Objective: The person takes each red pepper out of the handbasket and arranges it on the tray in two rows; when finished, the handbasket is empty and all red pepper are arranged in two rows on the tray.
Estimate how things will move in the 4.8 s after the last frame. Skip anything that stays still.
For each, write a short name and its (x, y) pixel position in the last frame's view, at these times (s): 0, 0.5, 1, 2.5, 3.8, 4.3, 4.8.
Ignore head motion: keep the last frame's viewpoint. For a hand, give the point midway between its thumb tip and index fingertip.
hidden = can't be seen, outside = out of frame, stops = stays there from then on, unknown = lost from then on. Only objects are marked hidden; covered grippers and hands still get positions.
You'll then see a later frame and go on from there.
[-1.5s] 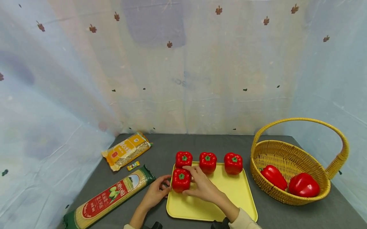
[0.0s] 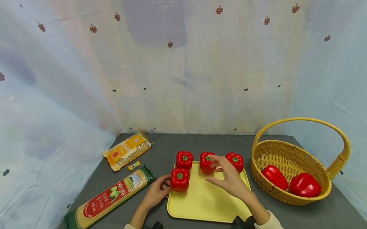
red bell pepper: (275, 177) (275, 177) (275, 177) (274, 176) (236, 169) (219, 177) (212, 180)
right hand: (205, 168) (256, 157) (269, 158) (271, 170) (234, 167) (215, 176) (207, 179)

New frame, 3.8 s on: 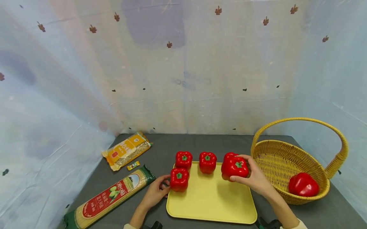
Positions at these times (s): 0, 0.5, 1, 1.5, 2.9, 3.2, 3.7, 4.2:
red bell pepper: (235, 169) (218, 177) (211, 180) (209, 181) stops
right hand: (233, 167) (214, 176) (206, 179) (205, 179) (223, 173) (247, 166) (278, 156) (285, 158)

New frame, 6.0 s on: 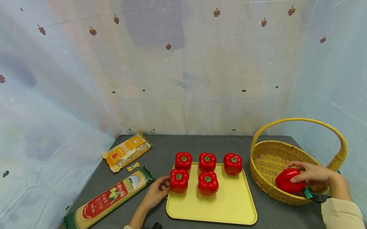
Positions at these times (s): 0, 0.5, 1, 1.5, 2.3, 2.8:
red bell pepper: hidden (279, 165) (259, 166) (242, 178) (238, 181) (237, 181)

